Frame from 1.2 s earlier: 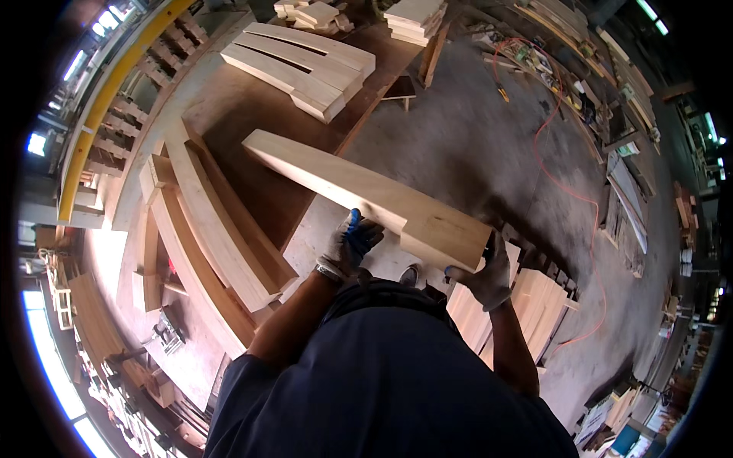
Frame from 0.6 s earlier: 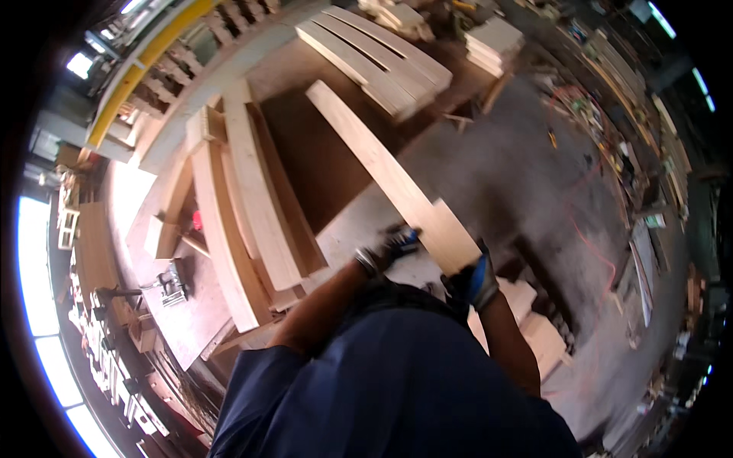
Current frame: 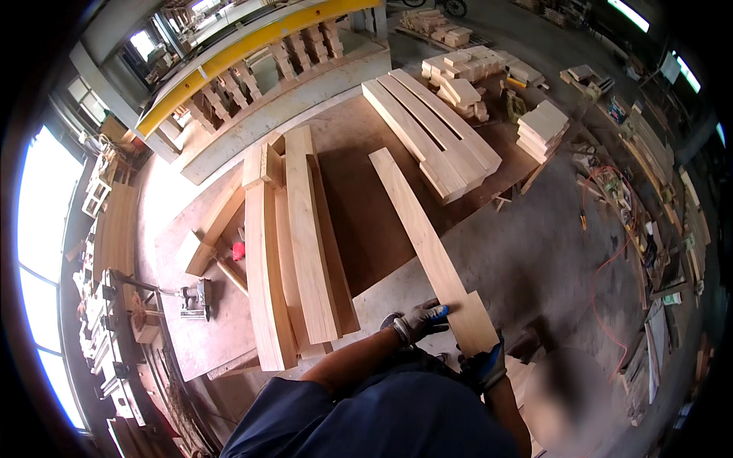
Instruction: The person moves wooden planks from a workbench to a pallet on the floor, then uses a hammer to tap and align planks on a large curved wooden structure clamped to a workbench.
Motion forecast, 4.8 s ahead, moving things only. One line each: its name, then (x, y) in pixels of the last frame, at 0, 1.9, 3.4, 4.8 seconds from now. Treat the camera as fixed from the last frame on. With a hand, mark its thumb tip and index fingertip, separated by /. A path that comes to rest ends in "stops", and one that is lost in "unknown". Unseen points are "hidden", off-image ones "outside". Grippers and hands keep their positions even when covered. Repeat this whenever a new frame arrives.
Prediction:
notched curved wooden plank: (431, 250) (393, 153) stops
left hand: (446, 306)/(454, 301) (427, 232)/(424, 217) (362, 387)/(365, 387) outside
right hand: (500, 329)/(469, 331) (420, 443)/(413, 451) outside outside

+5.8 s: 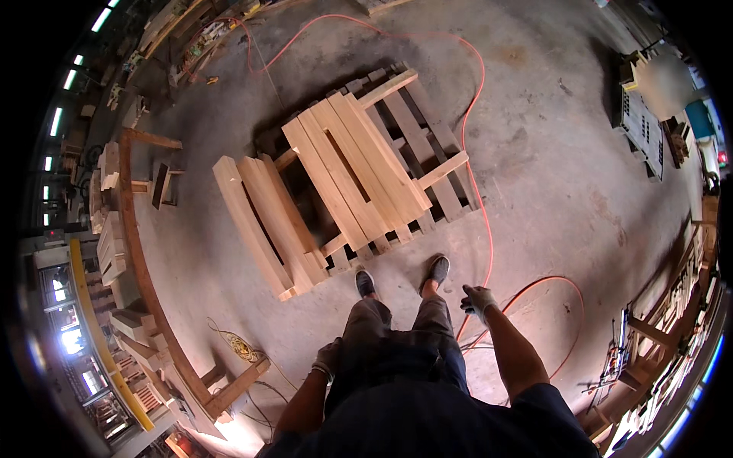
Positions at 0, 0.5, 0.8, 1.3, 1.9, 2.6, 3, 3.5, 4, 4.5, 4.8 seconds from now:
notched curved wooden plank: (359, 163) (359, 163) (359, 163) (375, 158) (412, 217) (373, 249) (235, 324) (263, 410) (249, 423) (218, 418) (195, 403)
left hand: (344, 346)/(341, 343) (389, 332)/(366, 314) (389, 327)/(368, 309) (388, 327)/(368, 310) (423, 268)/(422, 271) (413, 274)/(418, 263) (259, 335)/(294, 296) (269, 419)/(268, 384) (245, 422)/(239, 406) (215, 419)/(208, 405) (199, 406)/(193, 395)
right hand: (464, 284)/(463, 293) (434, 239)/(435, 247) (422, 215)/(426, 225) (418, 208)/(415, 208) (471, 300)/(465, 300) (488, 357)/(491, 346) (444, 342)/(455, 311) (421, 357)/(407, 327) (333, 371)/(307, 355) (269, 373)/(244, 355) (229, 345)/(204, 329)

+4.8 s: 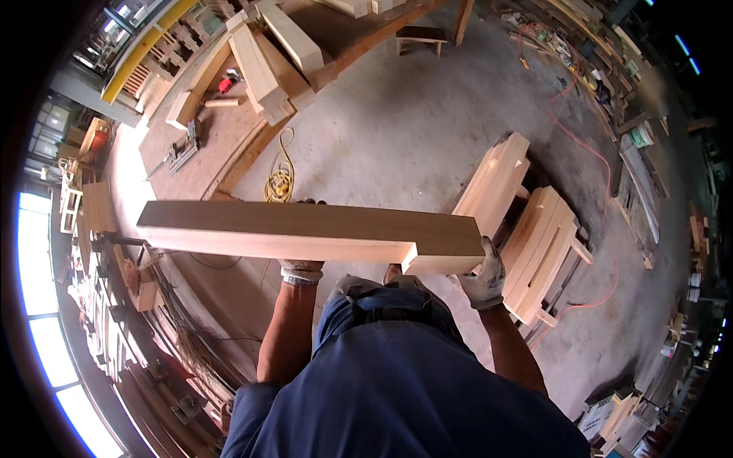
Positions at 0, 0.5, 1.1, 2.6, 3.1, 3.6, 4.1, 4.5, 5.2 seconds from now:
notched curved wooden plank: (315, 232) (296, 172) (282, 78) (323, 2) outside (312, 2) (310, 0) outside (316, 2)
left hand: (277, 221)/(298, 207) (291, 155)/(299, 163) (301, 63)/(328, 56) (351, 27)/(347, 26) (339, 24)/(319, 19) (334, 15)/(316, 11) (344, 9)/(316, 10) (345, 11)/(316, 12) (383, 75)/(375, 69)
right hand: (457, 265)/(484, 238) (457, 209)/(473, 177) (429, 164)/(452, 130) (369, 29)/(369, 34) (456, 153)/(457, 164) (442, 159)/(439, 169) (441, 164)/(436, 173) (438, 165)/(434, 173) (446, 190)/(449, 197)

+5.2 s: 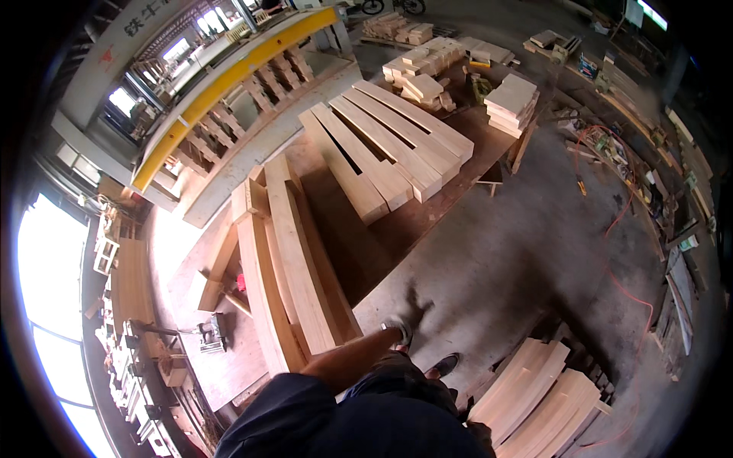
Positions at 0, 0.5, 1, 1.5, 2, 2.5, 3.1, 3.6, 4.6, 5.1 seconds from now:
left hand: (424, 303)/(416, 290) (436, 391)/(440, 379) (389, 439)/(391, 430) outside outside outside outside outside outside outside
right hand: (464, 425)/(465, 430) (427, 454)/(428, 454) outside outside outside outside outside unknown

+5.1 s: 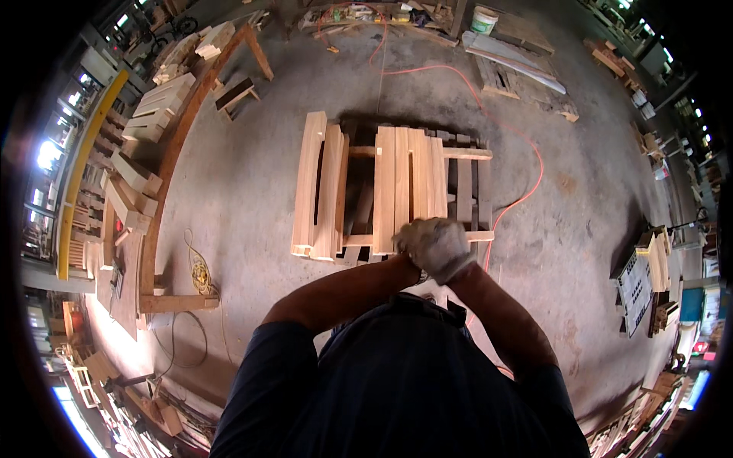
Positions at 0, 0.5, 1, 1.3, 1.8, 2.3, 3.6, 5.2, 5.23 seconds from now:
notched curved wooden plank: (439, 183) (439, 183) (439, 183) (439, 183) (439, 183) (439, 183) (439, 183) (448, 202) (450, 201)
left hand: (450, 252)/(449, 238) (443, 149)/(437, 129) (463, 154)/(452, 131) (468, 187)/(462, 159) (468, 155)/(461, 132) (477, 171)/(474, 148) (380, 322)/(371, 315) (373, 316)/(361, 299) (372, 316)/(360, 300)
right hand: (414, 236)/(415, 230) (426, 208)/(439, 191) (417, 222)/(420, 216) (393, 255)/(396, 253) (408, 236)/(409, 229) (413, 249)/(412, 247) (441, 266)/(439, 273) (456, 256)/(452, 254) (457, 257)/(453, 256)

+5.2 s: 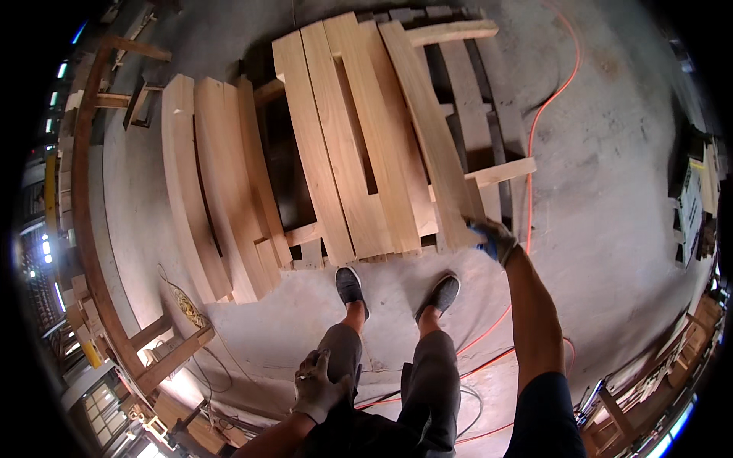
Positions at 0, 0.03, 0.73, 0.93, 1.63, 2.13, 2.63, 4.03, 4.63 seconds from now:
notched curved wooden plank: (433, 135) (435, 135) (452, 259) (449, 250) (394, 270) (254, 352) (242, 410) (117, 298) (121, 229)
left hand: (346, 378)/(324, 351) (346, 378)/(324, 352) (456, 338)/(459, 332) (453, 318)/(456, 318) (246, 364)/(346, 363) (190, 386)/(201, 376) (171, 447)/outside (70, 373)/(64, 339) (65, 267)/(76, 255)
right hand: (475, 225)/(467, 219) (477, 230)/(470, 223) (476, 361)/(453, 353) (475, 342)/(450, 332) outside outside outside (138, 297)/(139, 312) (113, 279)/(129, 259)

